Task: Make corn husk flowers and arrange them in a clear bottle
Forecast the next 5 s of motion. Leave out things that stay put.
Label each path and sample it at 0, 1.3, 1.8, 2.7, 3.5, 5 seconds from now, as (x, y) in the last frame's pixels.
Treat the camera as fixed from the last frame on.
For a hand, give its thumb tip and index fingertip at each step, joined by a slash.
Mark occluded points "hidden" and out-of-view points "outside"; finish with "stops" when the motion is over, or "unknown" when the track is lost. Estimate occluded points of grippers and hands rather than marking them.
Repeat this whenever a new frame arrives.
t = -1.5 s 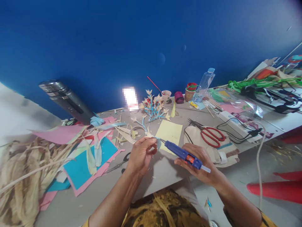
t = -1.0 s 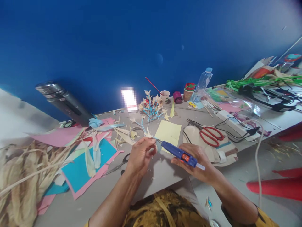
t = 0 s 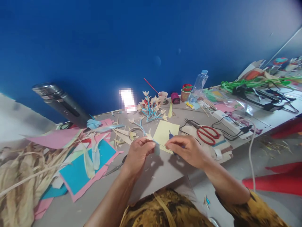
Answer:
single corn husk flower with blue stem: (151, 137) (150, 140) (146, 141) (157, 148) (161, 148) (160, 150)
left hand: (156, 145)/(156, 146) (154, 147)/(152, 147) (153, 147)/(148, 152) (157, 157)/(153, 162) (159, 155)/(159, 161) (158, 157)/(158, 163)
right hand: (170, 144)/(168, 148) (161, 146)/(161, 156) (156, 149)/(157, 157) (154, 150)/(159, 151) (159, 152)/(162, 154) (159, 150)/(161, 156)

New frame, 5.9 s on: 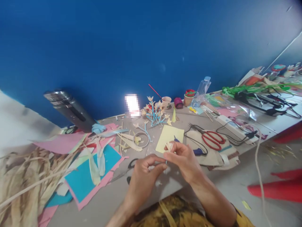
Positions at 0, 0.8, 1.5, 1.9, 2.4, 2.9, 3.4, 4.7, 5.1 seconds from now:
blue hot glue gun: (188, 149) (188, 149) (188, 149) (188, 149) (188, 149) (188, 149) (188, 149) (183, 152) (189, 141)
single corn husk flower with blue stem: (168, 152) (160, 151) (161, 151) (160, 151) (161, 151) (161, 150) (162, 150) (158, 145) (159, 141)
left hand: (165, 165)/(167, 167) (157, 162)/(158, 164) (156, 161)/(159, 169) (155, 163)/(159, 169) (156, 162)/(158, 171) (155, 164)/(156, 169) (157, 165)/(158, 166) (157, 157)/(154, 161) (158, 150)/(154, 154)
right hand: (163, 154)/(173, 159) (156, 152)/(162, 153) (159, 151)/(160, 153) (157, 150)/(164, 155) (156, 158)/(159, 161) (156, 154)/(162, 160) (156, 157)/(161, 163) (192, 155)/(184, 149) (195, 150)/(189, 141)

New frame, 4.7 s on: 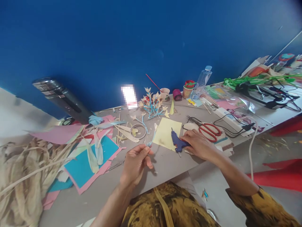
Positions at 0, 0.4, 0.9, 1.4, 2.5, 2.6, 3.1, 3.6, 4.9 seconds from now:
blue hot glue gun: (179, 143) (184, 133) (177, 142) (192, 135) (175, 140) (175, 141) (179, 141) (177, 138) (177, 138)
single corn husk flower with blue stem: (153, 136) (154, 133) (158, 126) (158, 126) (163, 124) (164, 124) (159, 124) (171, 129) (174, 132)
pale yellow paper sheet: (167, 133) (169, 126) (167, 132) stops
left hand: (151, 147)/(149, 151) (153, 141)/(150, 144) (158, 135)/(155, 135) (156, 134)/(156, 134) (160, 134)/(159, 136) (160, 134)/(159, 136) (158, 132)/(156, 134) (168, 137)/(165, 139) (166, 147)/(169, 147)
right hand: (187, 146)/(180, 140) (190, 141)/(185, 133) (184, 146)/(177, 140) (194, 145)/(189, 135) (183, 147)/(175, 144) (183, 148)/(175, 145) (185, 148)/(180, 141) (178, 134)/(173, 131) (170, 133)/(175, 140)

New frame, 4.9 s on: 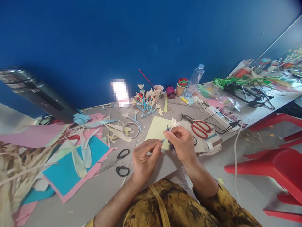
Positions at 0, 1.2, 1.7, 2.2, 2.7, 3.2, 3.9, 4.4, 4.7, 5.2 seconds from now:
single corn husk flower with blue stem: (169, 131) (170, 131) (168, 131) (167, 133) (169, 133) (158, 135) (156, 135) (151, 134) (152, 134) (155, 136)
left hand: (161, 146)/(164, 146) (157, 146)/(158, 147) (155, 148)/(160, 147) (154, 145)/(155, 148) (153, 149)/(158, 147) (146, 144)/(149, 149) (146, 148)/(146, 152) (147, 145)/(146, 153) (149, 147)/(147, 155) (149, 148)/(148, 154)
right hand: (164, 132)/(170, 139) (162, 132)/(169, 142) (161, 130)/(166, 139) (161, 136)/(163, 143) (161, 136)/(166, 144) (156, 137)/(158, 139) (153, 136)/(159, 142) (152, 137)/(151, 141) (146, 144)/(150, 150) (149, 143)/(154, 150)

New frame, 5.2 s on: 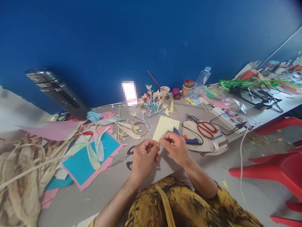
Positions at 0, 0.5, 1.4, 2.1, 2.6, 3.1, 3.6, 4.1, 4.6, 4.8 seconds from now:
single corn husk flower with blue stem: (164, 134) (163, 133) (155, 131) (133, 127) (123, 119) (117, 116) (121, 118) (147, 115) (145, 116) (145, 117)
branched corn husk flower sprig with blue stems: (143, 120) (143, 120) (143, 120) (142, 122) (141, 116) (126, 119) (127, 119) (127, 122) (130, 123) (131, 123)
left hand: (159, 144)/(158, 150) (160, 145)/(159, 153) (156, 144)/(155, 153) (139, 140)/(138, 139) (131, 128)/(130, 129) (126, 125)/(125, 126) (129, 128)/(129, 130) (134, 130)/(130, 128) (137, 131)/(134, 130) (137, 131)/(135, 131)
right hand: (159, 140)/(163, 146) (161, 141)/(161, 146) (155, 143)/(155, 147) (149, 134)/(149, 132) (144, 126)/(143, 125) (133, 135)/(133, 133) (132, 134)/(131, 134) (138, 122)/(140, 124) (138, 122)/(140, 125) (136, 124)/(139, 126)

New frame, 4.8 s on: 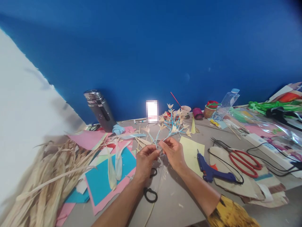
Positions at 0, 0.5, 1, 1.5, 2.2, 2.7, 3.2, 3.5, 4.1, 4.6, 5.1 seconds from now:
branched corn husk flower sprig with blue stems: (154, 140) (154, 140) (153, 140) (156, 140) (156, 139) (157, 139) (158, 138) (157, 139) (158, 137) (162, 143) (162, 139)
left hand: (160, 150)/(157, 149) (157, 149)/(156, 151) (157, 148)/(155, 149) (157, 149)/(157, 149) (158, 150)/(155, 146) (158, 149)/(153, 146) (158, 148)/(155, 149) (158, 149)/(157, 150) (162, 152)/(159, 150) (162, 152)/(162, 152) (163, 152)/(159, 149)
right hand: (159, 142)/(161, 145) (159, 144)/(160, 147) (158, 146)/(157, 149) (158, 148)/(158, 149) (158, 150)/(156, 150) (156, 149)/(157, 151) (157, 147)/(159, 152) (158, 146)/(159, 150) (160, 146)/(160, 151) (161, 146)/(164, 149) (160, 146)/(163, 152)

